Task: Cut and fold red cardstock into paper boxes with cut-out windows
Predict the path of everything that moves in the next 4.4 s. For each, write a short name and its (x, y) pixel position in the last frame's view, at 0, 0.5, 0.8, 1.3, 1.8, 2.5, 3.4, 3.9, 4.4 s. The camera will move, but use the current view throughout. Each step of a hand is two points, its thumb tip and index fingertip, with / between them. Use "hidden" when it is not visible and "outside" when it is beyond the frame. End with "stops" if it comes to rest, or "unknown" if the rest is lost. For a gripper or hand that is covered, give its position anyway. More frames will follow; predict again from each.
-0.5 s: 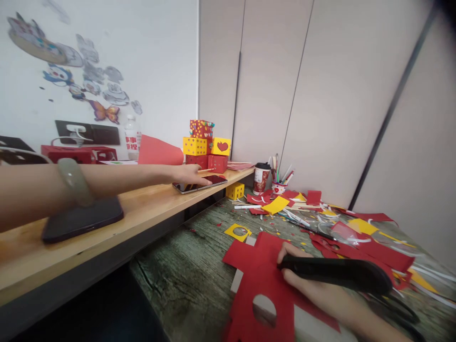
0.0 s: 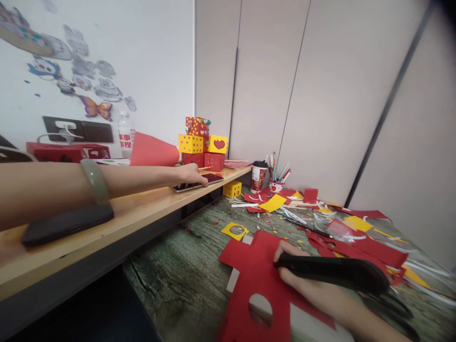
red cardstock box template: (261, 277) (261, 277) (261, 277) (261, 277) (261, 277) (263, 282) (263, 279) (266, 285) (266, 287)
black utility knife: (332, 270) (333, 269) (334, 269) (333, 268) (333, 268) (333, 266) (325, 247) (334, 257) (338, 263)
left hand: (210, 184)/(200, 181) (199, 168)/(197, 170) (187, 172)/(189, 171) (222, 144)/(219, 141) unknown

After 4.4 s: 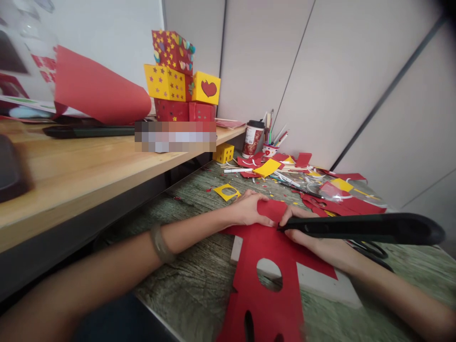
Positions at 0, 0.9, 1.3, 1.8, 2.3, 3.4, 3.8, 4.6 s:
red cardstock box template: (269, 249) (269, 250) (269, 248) (283, 253) (286, 253) stops
black utility knife: (361, 228) (363, 223) (360, 220) (345, 209) (355, 220) (363, 222) (372, 230) (365, 219)
left hand: (277, 227)/(269, 200) (277, 226)/(269, 199) (277, 204)/(270, 191) (249, 194)/(248, 192) (267, 232)/(282, 238) (264, 230)/(282, 237) (263, 230)/(277, 236) (279, 217)/(284, 222)
right hand: (288, 228)/(286, 230) (289, 233)/(288, 234) (288, 233)/(286, 233) (291, 225)/(285, 226) (289, 226)/(286, 228) (293, 232)/(291, 231) (296, 235)/(296, 234) (293, 233)/(294, 235)

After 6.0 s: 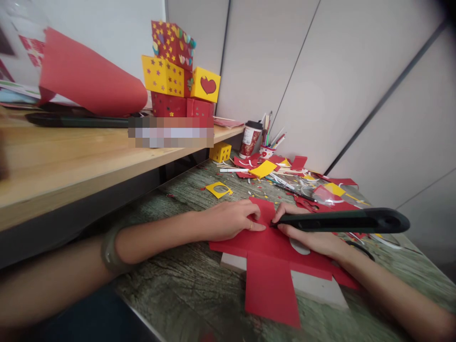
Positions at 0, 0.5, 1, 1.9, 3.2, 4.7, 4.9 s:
black utility knife: (340, 221) (344, 223) (343, 227) (351, 227) (340, 211) (350, 222) (351, 224)
left hand: (259, 228)/(266, 228) (261, 228)/(261, 226) (259, 229)/(264, 227) (263, 229)/(257, 224) (275, 222)/(276, 215) (271, 223)/(273, 213) (271, 224)/(273, 213)

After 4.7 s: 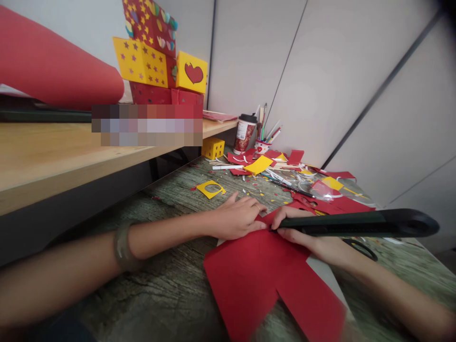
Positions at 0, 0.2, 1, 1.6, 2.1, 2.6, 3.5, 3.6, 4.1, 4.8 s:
red cardstock box template: (267, 261) (268, 263) (267, 265) (267, 265) (274, 261) (278, 257) (278, 259) (278, 259) (277, 259) (289, 259)
black utility knife: (356, 224) (358, 226) (371, 249) (364, 242) (351, 216) (350, 221) (361, 226) (360, 226) (358, 221) (316, 172)
left hand: (267, 225)/(270, 214) (267, 226)/(270, 214) (267, 227)/(268, 213) (266, 227)/(267, 212) (252, 214)/(257, 213) (253, 227)/(264, 237) (254, 232)/(252, 237) (254, 232)/(252, 237) (252, 229)/(254, 237) (266, 230)/(253, 181)
right hand: (279, 228)/(275, 231) (281, 231)/(278, 234) (284, 239)/(283, 236) (286, 239)/(286, 238) (278, 231)/(275, 231) (280, 230)/(277, 232) (284, 234)/(282, 235) (284, 234)/(283, 235) (286, 234)/(284, 233) (308, 193)/(330, 207)

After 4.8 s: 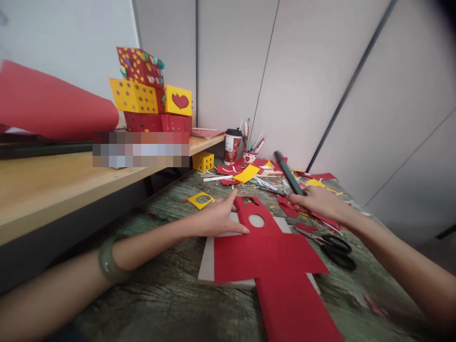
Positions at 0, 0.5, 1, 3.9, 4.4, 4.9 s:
red cardstock box template: (271, 256) (279, 262) (279, 253) (264, 205) (254, 181) (252, 177)
black utility knife: (289, 176) (281, 204) hidden hidden hidden hidden
left hand: (249, 232)/(237, 189) (262, 259)/(252, 197) (253, 213)/(253, 185) (245, 180)/(248, 170) (229, 165)/(235, 158) (235, 176)/(237, 169)
right hand: (285, 195)/(304, 205) (280, 212)/(303, 222) (283, 188)/(272, 205) (291, 177)/(286, 171) (286, 195)/(278, 192) (339, 234)/(331, 238)

